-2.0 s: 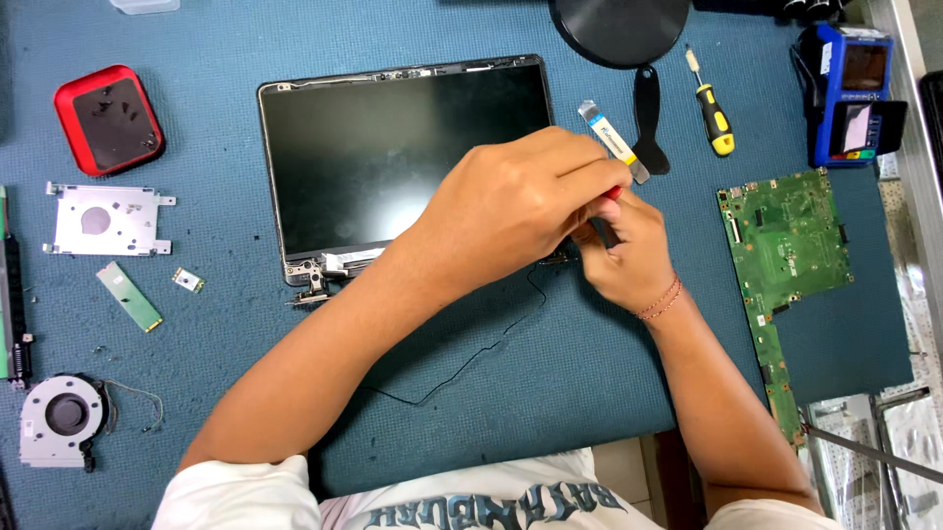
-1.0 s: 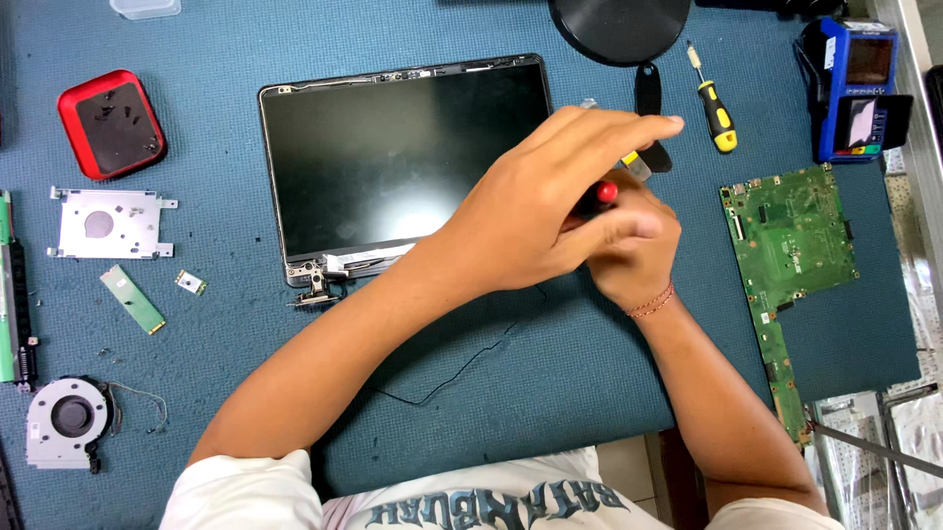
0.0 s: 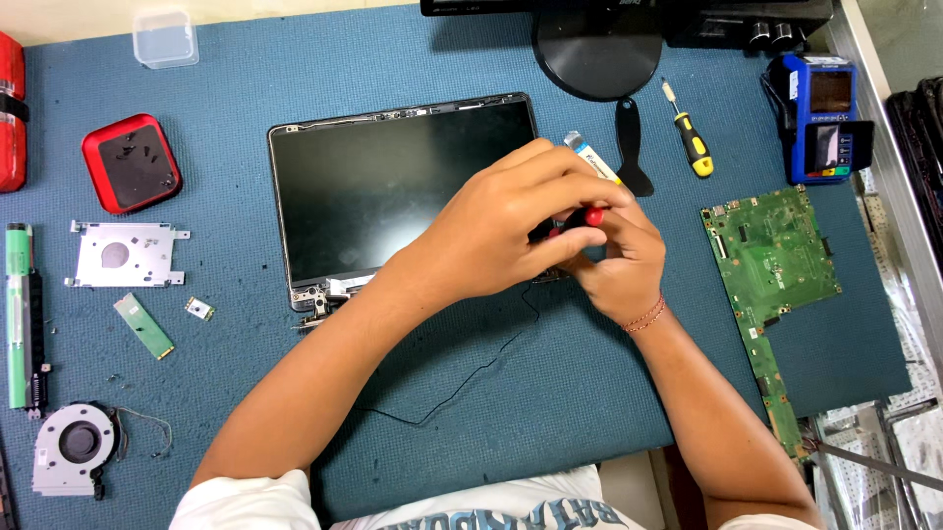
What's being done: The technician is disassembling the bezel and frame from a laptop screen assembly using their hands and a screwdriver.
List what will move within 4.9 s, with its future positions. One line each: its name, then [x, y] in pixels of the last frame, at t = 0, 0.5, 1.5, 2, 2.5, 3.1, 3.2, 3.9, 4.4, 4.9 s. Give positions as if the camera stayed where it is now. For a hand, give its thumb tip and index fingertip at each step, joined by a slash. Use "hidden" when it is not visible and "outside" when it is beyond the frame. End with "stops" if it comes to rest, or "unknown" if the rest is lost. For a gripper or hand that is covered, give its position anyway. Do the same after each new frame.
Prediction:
red and black screwdriver: [588, 219] [585, 208] [679, 176] [660, 187] [637, 57] [565, 9] [566, 9] [541, 31] [535, 24] [553, 1]
left hand: [603, 229]/[623, 200] [598, 225]/[621, 190] [539, 198]/[532, 201] [545, 203]/[545, 197] [394, 151]/[391, 119] [371, 119]/[366, 113] [370, 119]/[366, 112] [368, 125]/[363, 111] [495, 26]/outside outside
right hand: [549, 244]/[571, 221] [571, 234]/[567, 208] [653, 185]/[670, 154] [628, 197]/[642, 173] [607, 75]/[624, 53] [542, 28]/[552, 2] [543, 27]/[555, 0] [513, 54]/[541, 31] [519, 60]/[522, 45] [521, 62]/[531, 46]

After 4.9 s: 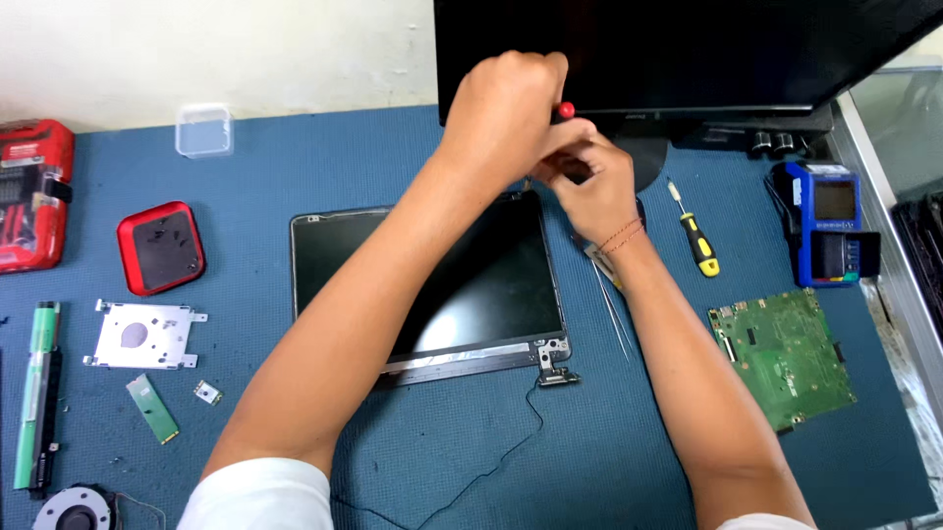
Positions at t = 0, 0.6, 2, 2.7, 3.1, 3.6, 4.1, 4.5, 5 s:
red and black screwdriver: [560, 122] [557, 125] [553, 145] [555, 127] [571, 122] [602, 129] [578, 159] [571, 163] [513, 186]
left hand: [580, 121]/[546, 98] [601, 132]/[537, 112] [566, 135]/[572, 136] [572, 158]/[573, 75] [439, 217]/[448, 189] [441, 205]/[444, 200] [442, 199]/[434, 202] [446, 204]/[437, 203] [297, 225]/[276, 123]
right hand: [529, 170]/[538, 157] [535, 166]/[540, 170] [516, 171]/[535, 132] [538, 158]/[539, 128] [551, 133]/[567, 90] [579, 143]/[604, 102] [543, 164]/[578, 140] [538, 165]/[571, 145] [489, 192]/[508, 159]

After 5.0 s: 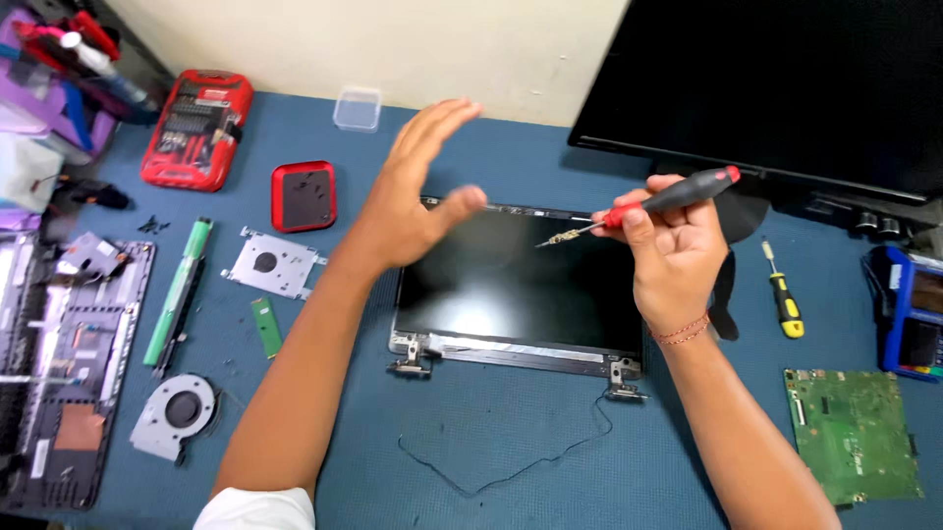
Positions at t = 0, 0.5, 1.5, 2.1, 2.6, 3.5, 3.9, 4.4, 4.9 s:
red and black screwdriver: [654, 203] [438, 136] [437, 128] [424, 134] [420, 143] [419, 128] [418, 124] [403, 130] [408, 128]
left hand: [478, 193]/[475, 110] [375, 161]/[393, 146] [375, 162]/[395, 151] [372, 161]/[393, 150] [404, 133]/[424, 109] [423, 126]/[409, 122] [418, 120]/[427, 103] [413, 122]/[409, 78] [413, 119]/[400, 69]
right hand: [632, 204]/[653, 180] [424, 149]/[434, 123] [424, 137]/[434, 114] [404, 157]/[430, 134] [419, 166]/[424, 156] [414, 165]/[407, 142] [410, 157]/[418, 121] [403, 160]/[401, 136] [414, 158]/[410, 149]

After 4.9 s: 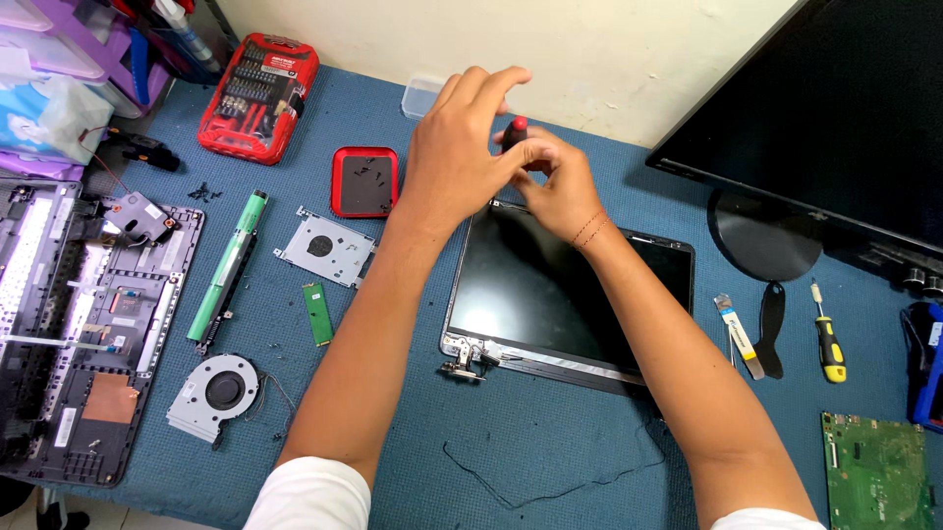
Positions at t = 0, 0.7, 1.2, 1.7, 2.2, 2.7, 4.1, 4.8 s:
red and black screwdriver: [513, 141] [688, 114] [709, 175] [704, 181] [688, 189] [501, 281] [490, 301] [487, 333]
left hand: [529, 136]/[526, 83] [556, 158]/[558, 163] [633, 199]/[624, 188] [627, 204]/[616, 188] [511, 204]/[503, 186] [455, 298]/[452, 271] [455, 298]/[452, 272] [490, 329]/[512, 336]
right hand: [503, 170]/[504, 161] [681, 119]/[703, 83] [701, 185]/[720, 148] [697, 191]/[716, 153] [689, 194]/[711, 161] [493, 292]/[504, 257] [477, 317]/[485, 286] [480, 337]/[474, 335]

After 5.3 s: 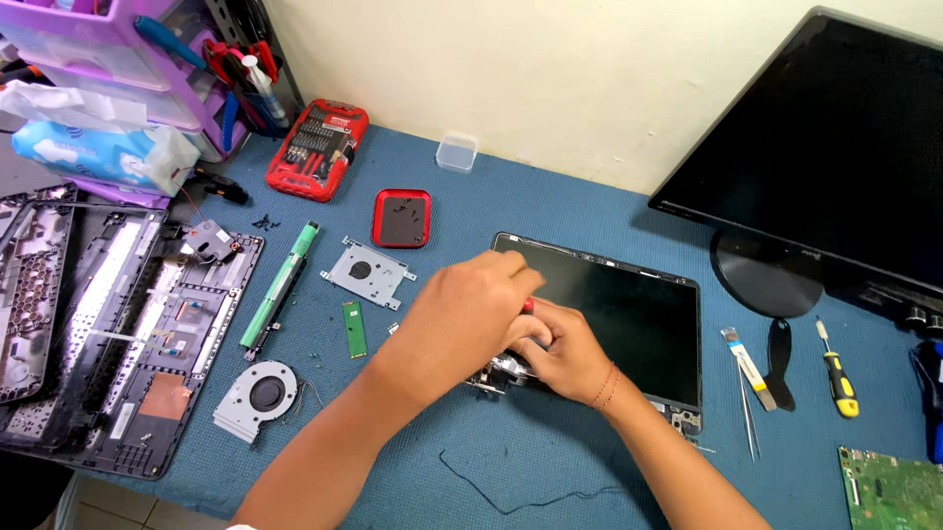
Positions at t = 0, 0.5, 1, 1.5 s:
red and black screwdriver: [525, 309] [537, 332] [528, 320] [519, 309]
left hand: [531, 320]/[519, 310] [532, 338]/[530, 327] [518, 304]/[523, 308] [528, 320]/[506, 310]
right hand: [501, 337]/[502, 339] [505, 344]/[523, 346] [497, 342]/[513, 337] [493, 343]/[507, 319]

